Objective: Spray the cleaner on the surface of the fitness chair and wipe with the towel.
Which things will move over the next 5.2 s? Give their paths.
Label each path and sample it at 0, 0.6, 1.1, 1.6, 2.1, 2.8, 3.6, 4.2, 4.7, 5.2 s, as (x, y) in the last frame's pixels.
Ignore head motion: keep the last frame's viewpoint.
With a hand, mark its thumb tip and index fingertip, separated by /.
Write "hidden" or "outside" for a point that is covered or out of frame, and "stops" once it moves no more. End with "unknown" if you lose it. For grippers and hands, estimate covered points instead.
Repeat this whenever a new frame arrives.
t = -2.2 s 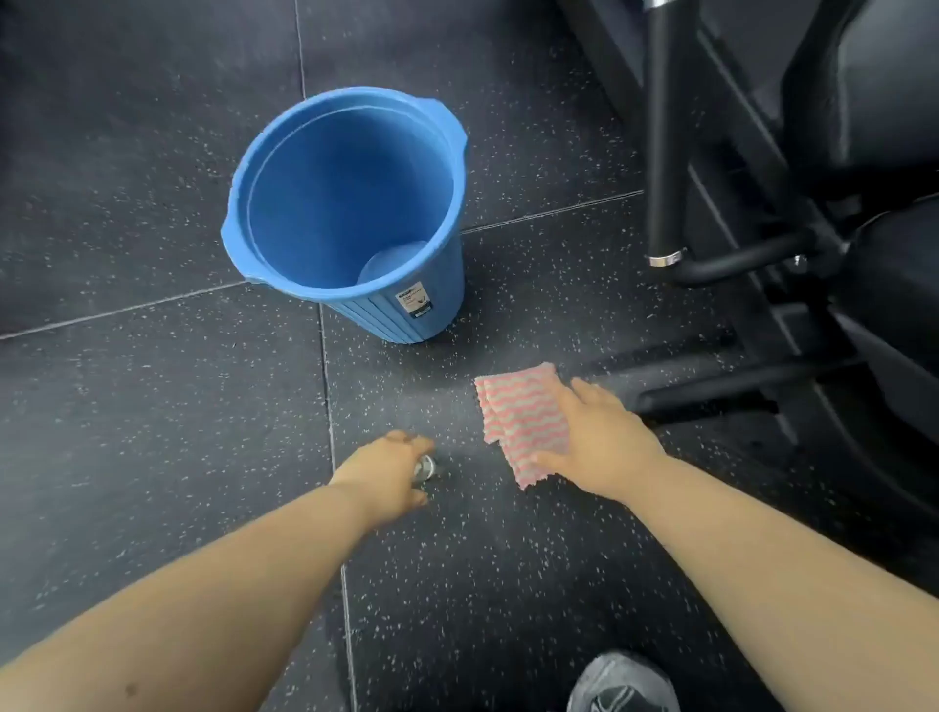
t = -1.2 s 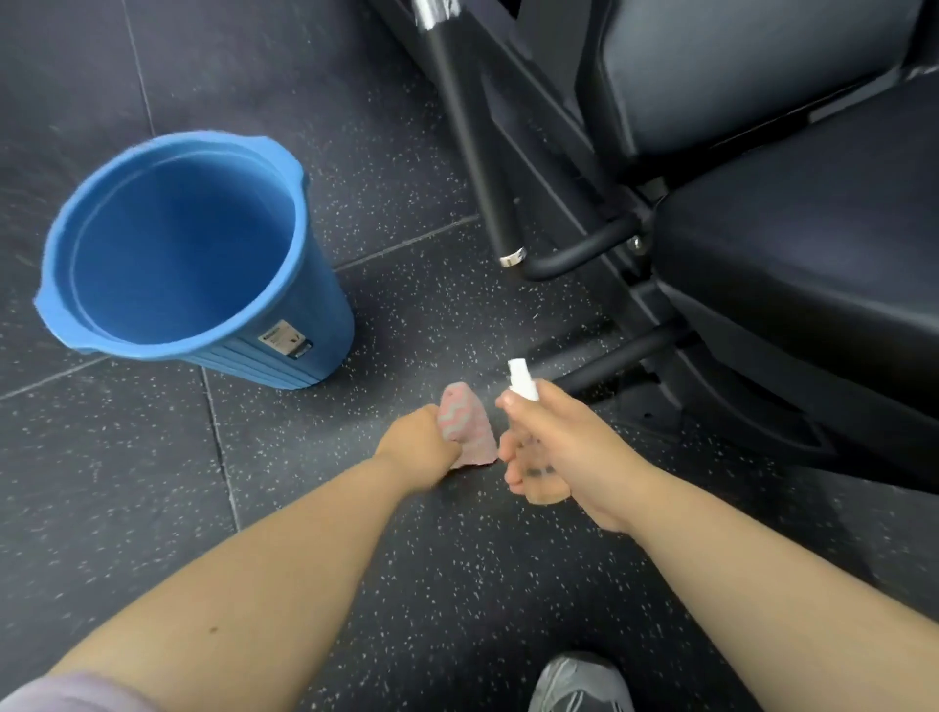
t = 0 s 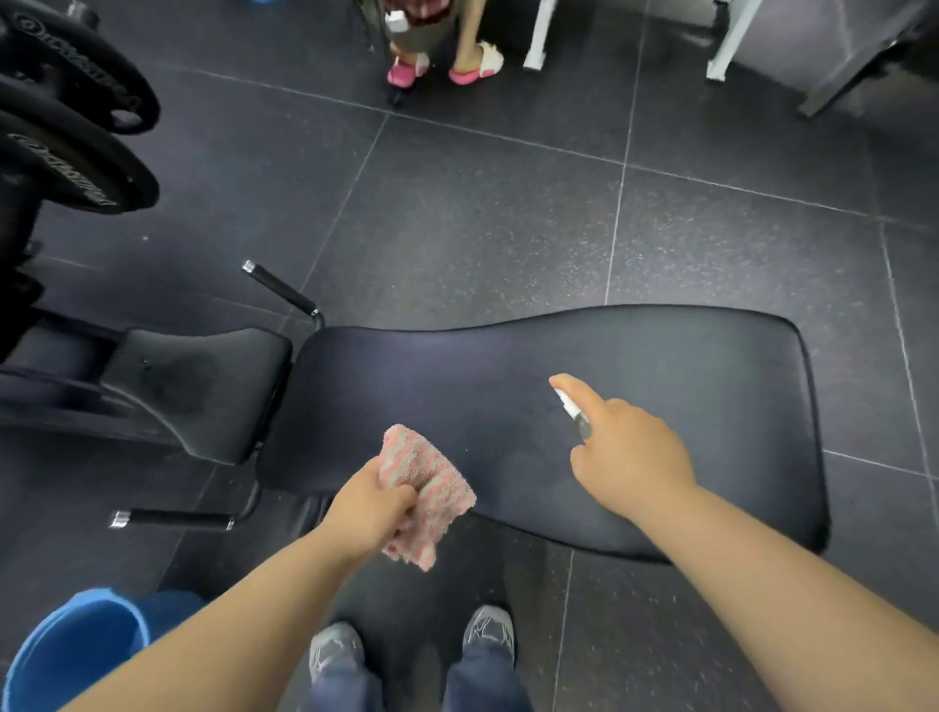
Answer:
pink striped towel: (424, 492) (468, 462) (372, 479) (291, 478) (279, 486) (250, 488) (262, 506) (309, 478) (261, 456) (279, 455)
small clear spray bottle: (581, 420) (594, 459) (483, 432) (372, 419) (343, 424) (309, 430) (354, 487) (375, 426) (323, 408) (347, 422)
left hand: (399, 500)/(412, 494) (447, 463)/(458, 463) (351, 484)/(362, 481) (272, 485)/(280, 482) (263, 490)/(267, 489) (237, 496)/(238, 495) (249, 514)/(248, 514) (295, 486)/(297, 486) (248, 463)/(250, 462) (263, 464)/(266, 463)
right hand: (588, 434)/(556, 364) (599, 471)/(584, 396) (489, 437)/(467, 380) (370, 426)/(362, 380) (333, 383)/(359, 425) (279, 391)/(294, 419) (320, 438)/(335, 471) (337, 377)/(356, 412) (296, 351)/(306, 378) (328, 361)/(333, 396)

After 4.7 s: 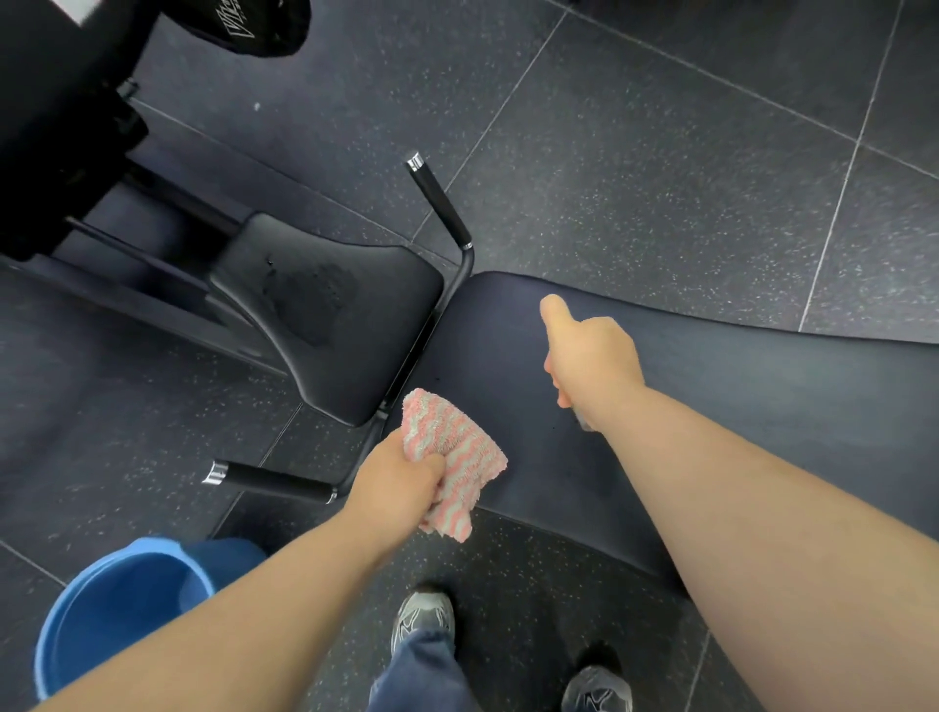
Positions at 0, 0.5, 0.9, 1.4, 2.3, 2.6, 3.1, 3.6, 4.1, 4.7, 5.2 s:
pink striped towel: (450, 460) (485, 468) (702, 529) outside (525, 594) (434, 620) (440, 582) (431, 570) (469, 618) outside outside
small clear spray bottle: (580, 415) (610, 448) outside outside outside (519, 624) (472, 583) stops
left hand: (427, 464)/(435, 466) (457, 476)/(468, 478) (665, 532)/(693, 543) outside (498, 596)/(515, 597) (417, 616)/(424, 635) (433, 598)/(435, 584) (425, 586)/(429, 577) (452, 633)/(460, 618) outside outside
right hand: (547, 310)/(558, 359) (595, 337)/(594, 399) outside/(938, 509) outside (662, 578)/(672, 664) (502, 592)/(512, 597) (482, 593)/(474, 583) (463, 593)/(460, 574) (478, 651)/(477, 622) outside outside

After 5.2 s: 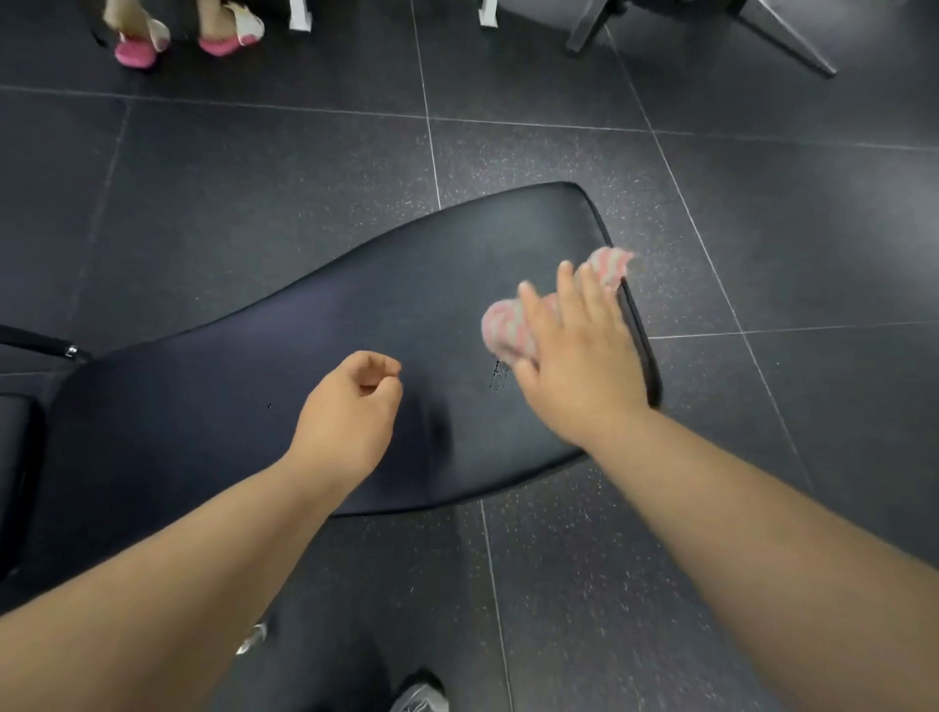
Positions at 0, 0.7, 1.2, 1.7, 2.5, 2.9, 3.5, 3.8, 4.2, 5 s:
pink striped towel: (546, 313) (521, 359) (557, 347) (507, 322) (632, 315) (601, 257) (489, 209) (509, 250) (471, 298) (368, 312)
left hand: (383, 375)/(396, 364) (429, 280)/(422, 244) (432, 282)/(420, 248) (454, 198)/(453, 162) (628, 295)/(621, 270) (629, 260)/(622, 228) (490, 202)/(493, 193) (514, 237)/(512, 218) (471, 291)/(467, 276) (362, 303)/(386, 300)
right hand: (526, 354)/(527, 303) (532, 384)/(511, 350) (563, 372)/(555, 327) (513, 365)/(507, 262) (651, 279)/(600, 270) (618, 288)/(604, 259) (592, 204)/(567, 216) (545, 201)/(538, 182) (527, 206)/(525, 181) (543, 194)/(524, 192)

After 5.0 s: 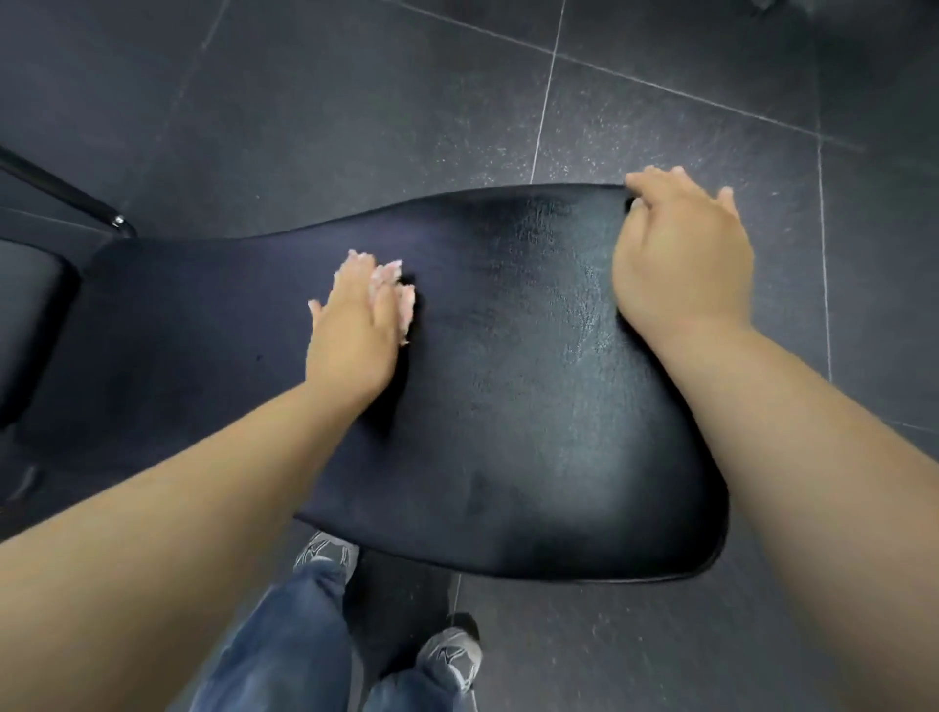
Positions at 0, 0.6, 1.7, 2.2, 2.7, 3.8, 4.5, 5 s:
pink striped towel: (384, 294) (439, 348) (567, 420) (441, 439) (426, 461) (351, 373) (336, 479) (300, 444)
left hand: (381, 280)/(410, 285) (424, 345)/(430, 324) (563, 428)/(540, 380) (442, 447)/(439, 405) (394, 442)/(446, 413) (259, 393)/(275, 343) (235, 403)/(263, 352) (216, 387)/(232, 338)
right hand: (656, 207)/(631, 193) (652, 262)/(606, 229) (724, 415)/(720, 340) (735, 446)/(728, 369) (440, 475)/(438, 407) (344, 408)/(353, 383) (348, 518)/(347, 463) (301, 484)/(310, 436)

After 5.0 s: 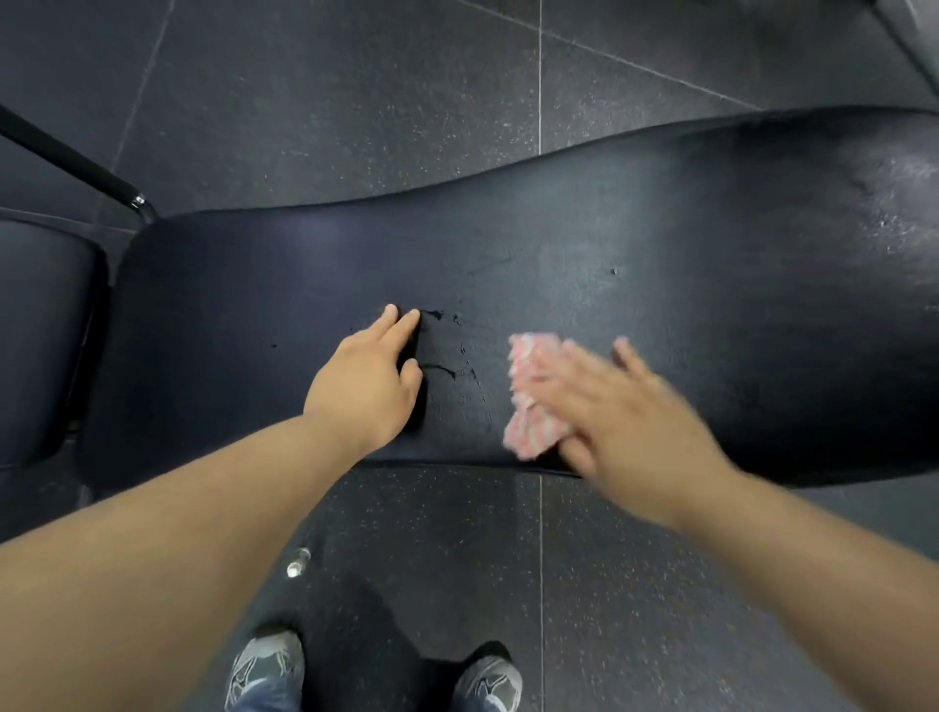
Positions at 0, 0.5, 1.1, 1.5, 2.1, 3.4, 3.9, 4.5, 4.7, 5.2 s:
pink striped towel: (537, 395) (467, 385) (474, 308) (425, 396) (396, 375) (438, 154) (405, 185) (372, 354) (245, 383) (251, 415)
left hand: (408, 350)/(409, 296) (382, 331)/(400, 295) (346, 311)/(356, 278) (330, 327)/(351, 281) (302, 341)/(323, 299) (244, 352)/(262, 316) (235, 364)/(255, 322) (414, 372)/(412, 362) (279, 378)/(274, 361) (285, 404)/(268, 382)
right hand: (563, 432)/(534, 388) (501, 413)/(473, 382) (503, 323)/(463, 324) (457, 402)/(419, 391) (428, 393)/(399, 392) (446, 173)/(457, 161) (418, 205)/(419, 182) (433, 276)/(435, 248) (360, 305)/(346, 274) (360, 292)/(335, 272)

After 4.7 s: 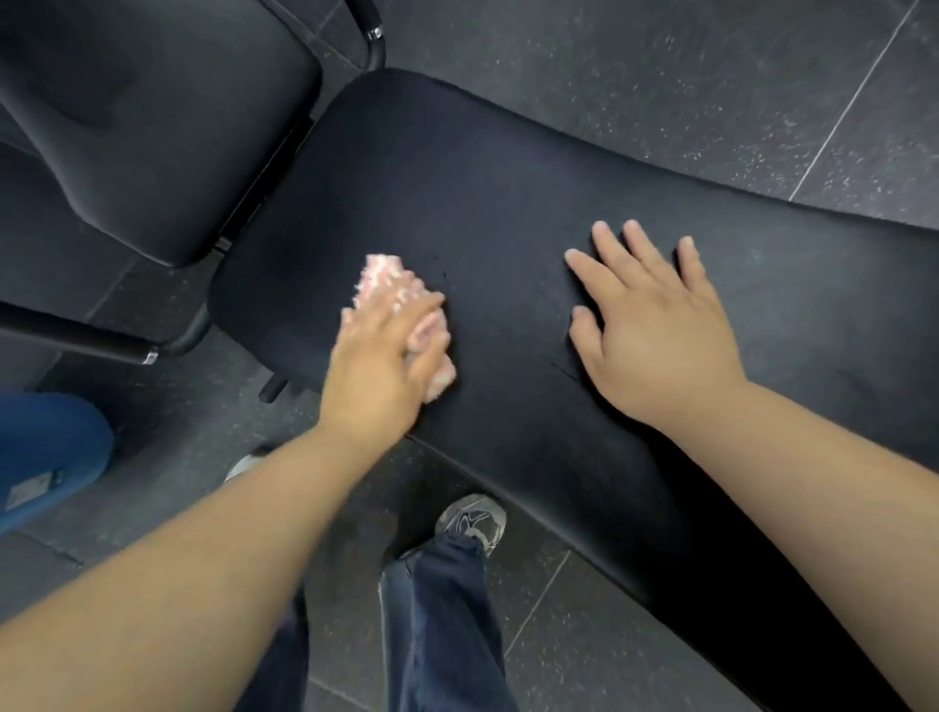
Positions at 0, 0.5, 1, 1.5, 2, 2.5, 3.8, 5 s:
pink striped towel: (403, 316) (395, 357) (362, 348) (404, 358) (376, 357) (295, 292) (464, 302) (769, 260)
left hand: (442, 333)/(441, 304) (437, 369)/(426, 327) (395, 372)/(391, 332) (424, 385)/(430, 333) (395, 383)/(395, 329) (321, 300)/(334, 292) (423, 277)/(433, 208) (500, 241)/(505, 194)
right hand: (582, 306)/(578, 253) (591, 290)/(567, 245) (557, 270)/(533, 242) (511, 278)/(491, 254) (420, 273)/(403, 240) (429, 258)/(419, 238) (451, 302)/(437, 267) (772, 273)/(779, 245)

